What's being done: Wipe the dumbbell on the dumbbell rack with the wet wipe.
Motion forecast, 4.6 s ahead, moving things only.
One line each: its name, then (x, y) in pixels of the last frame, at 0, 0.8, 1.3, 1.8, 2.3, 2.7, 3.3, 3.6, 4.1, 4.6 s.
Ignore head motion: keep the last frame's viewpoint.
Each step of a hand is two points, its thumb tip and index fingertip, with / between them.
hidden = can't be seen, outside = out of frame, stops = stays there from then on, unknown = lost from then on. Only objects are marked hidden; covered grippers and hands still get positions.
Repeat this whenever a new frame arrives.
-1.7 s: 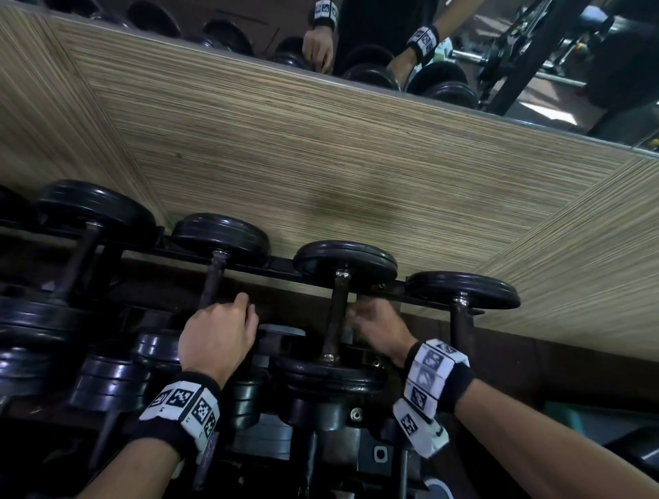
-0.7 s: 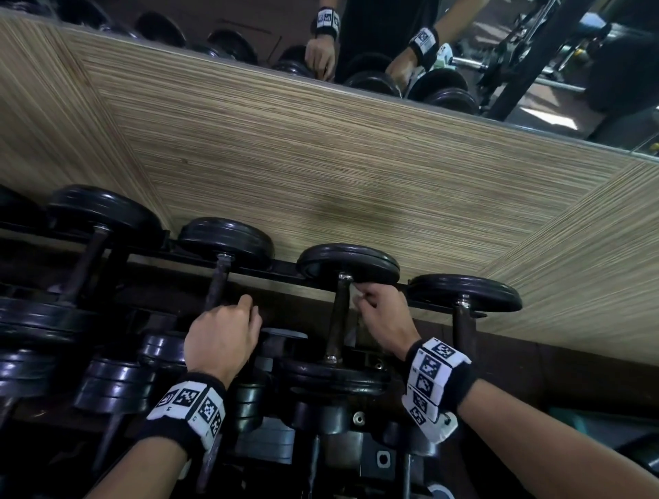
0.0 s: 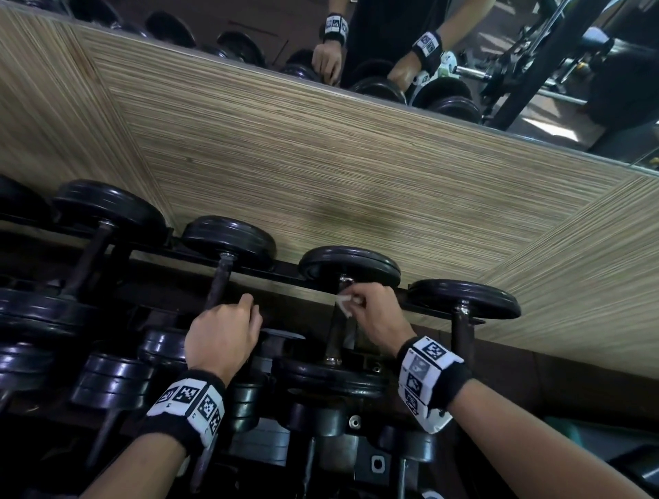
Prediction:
white wet wipe: (345, 303) (327, 353) (338, 310) (340, 323) (328, 311) (330, 294) (330, 297) (324, 335) (327, 308) (325, 319)
left hand: (252, 322)/(243, 326) (252, 326)/(243, 329) (253, 325)/(243, 328) (336, 328)/(338, 325) (321, 308)/(327, 323) (332, 290)/(332, 306) (334, 301)/(341, 304) (325, 337)/(330, 340) (326, 307)/(336, 302) (329, 320)/(343, 326)
right hand: (347, 300)/(340, 297) (327, 348)/(324, 348) (343, 307)/(334, 307) (365, 336)/(361, 322) (467, 361)/(467, 366) (471, 364)/(468, 372) stops

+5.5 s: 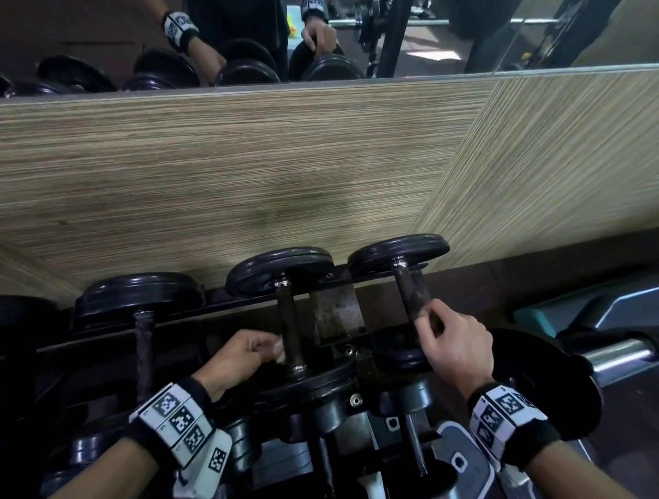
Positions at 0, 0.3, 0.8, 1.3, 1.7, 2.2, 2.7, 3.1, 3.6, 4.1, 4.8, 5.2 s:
white wet wipe: (279, 350) (272, 306) (270, 304) (280, 356) (260, 331) (175, 400) (131, 393) (128, 397) (129, 395) (180, 378) (132, 402) (131, 402)
left hand: (281, 349)/(284, 359) (276, 307)/(285, 306) (268, 299)/(279, 304) (278, 354)/(285, 371) (252, 334)/(257, 329) (126, 424)/(121, 425) outside outside outside (26, 414)/(4, 432) (25, 418)/outside (15, 421)/outside
right hand: (424, 312)/(425, 321) (425, 315)/(426, 323) (424, 314)/(425, 323) (422, 317)/(423, 325) (312, 338)/(302, 327) (175, 399)/(168, 403) (126, 395)/(139, 385) (126, 403)/(142, 390) (128, 396)/(140, 393) (179, 381)/(182, 380) (131, 409)/(139, 415) (133, 404)/(136, 404)

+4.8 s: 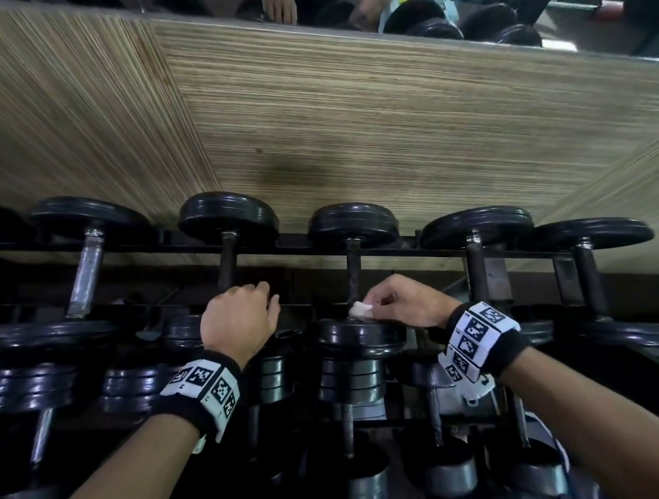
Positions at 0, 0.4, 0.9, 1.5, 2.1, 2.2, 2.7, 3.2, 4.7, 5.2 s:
white wet wipe: (360, 310) (354, 310) (365, 304) (351, 301) (343, 307) (343, 307) (343, 306) (354, 306) (354, 246) (366, 254)
left hand: (274, 303)/(259, 313) (269, 303)/(258, 313) (270, 302)/(257, 314) (349, 304)/(341, 304) (348, 309)/(351, 316) (343, 308)/(348, 315) (351, 306)/(350, 315) (347, 304)/(352, 305) (341, 291)/(351, 297) (340, 291)/(350, 299)
right hand: (361, 315)/(365, 321) (359, 312)/(356, 313) (362, 311)/(362, 316) (358, 299)/(364, 292) (386, 280)/(377, 294) (385, 281)/(377, 295) (385, 289)/(376, 296) (374, 285)/(367, 290) (359, 250)/(353, 263) (365, 254)/(354, 262)

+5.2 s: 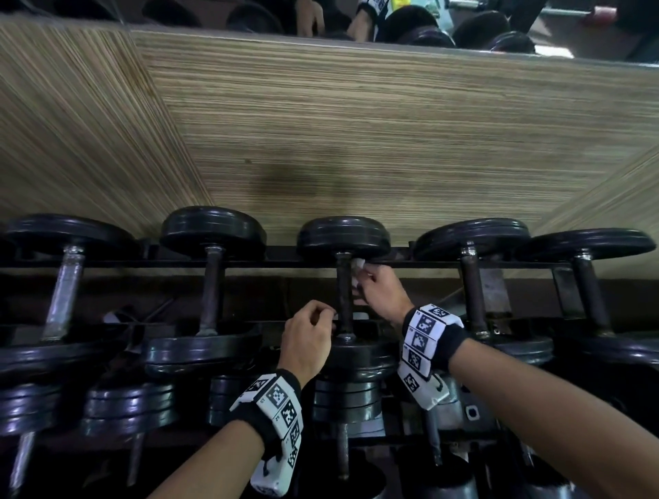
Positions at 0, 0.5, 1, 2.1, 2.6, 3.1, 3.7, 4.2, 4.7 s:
white wet wipe: (357, 269) (358, 268) (333, 276) (336, 261) (332, 280) (332, 267) (342, 285) (360, 279) (357, 267)
left hand: (328, 308)/(340, 317) (329, 307)/(341, 313) (325, 302)/(328, 289) (338, 261)/(345, 269) (324, 282)/(340, 284) (331, 262)/(343, 259) (324, 302)/(316, 287) (195, 310)/(204, 307) (189, 313)/(204, 313)
right hand: (356, 268)/(345, 277) (360, 262)/(350, 275) (341, 277)/(336, 292) (376, 287)/(362, 296) (376, 288)/(362, 297) (376, 288)/(363, 299) (353, 280)/(352, 290) (357, 278)/(353, 280) (352, 267)/(344, 271)

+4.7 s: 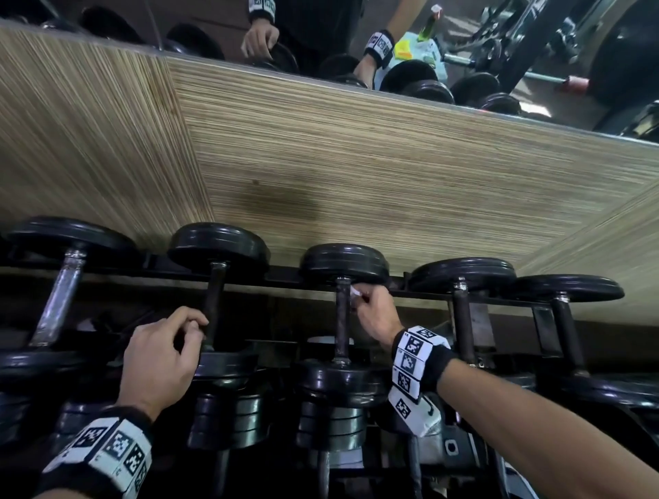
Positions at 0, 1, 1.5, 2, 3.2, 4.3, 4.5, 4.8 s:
white wet wipe: (355, 293) (355, 309) (347, 316) (355, 335) (355, 304) (350, 295) (348, 307) (343, 330)
right hand: (350, 292)/(342, 296) (354, 306)/(348, 321) (350, 315)/(335, 324) (357, 331)/(352, 342) (355, 305)/(344, 312) (351, 295)/(345, 294) (354, 306)/(342, 303) (347, 325)/(338, 329)

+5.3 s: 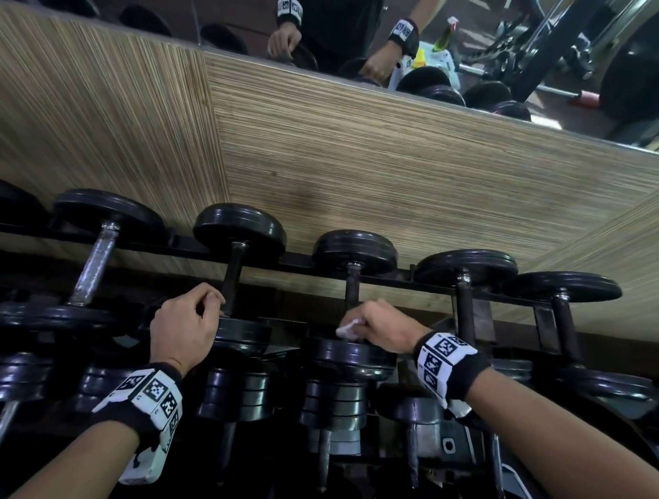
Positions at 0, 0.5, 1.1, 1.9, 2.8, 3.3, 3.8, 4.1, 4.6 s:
white wet wipe: (348, 330) (355, 288) (359, 324) (341, 322) (338, 309) (351, 275) (341, 295) (341, 301) (339, 318)
left hand: (211, 296)/(220, 306) (212, 296)/(221, 306) (355, 322)/(361, 315) (342, 322)/(341, 336) (341, 311)/(348, 321) (346, 274)/(354, 275) (337, 294)/(341, 306) (337, 300)/(343, 314) (339, 317)/(342, 328)
right hand: (354, 329)/(348, 338) (362, 285)/(350, 288) (361, 321)/(362, 303) (481, 318)/(480, 330) (484, 322)/(480, 334) stops

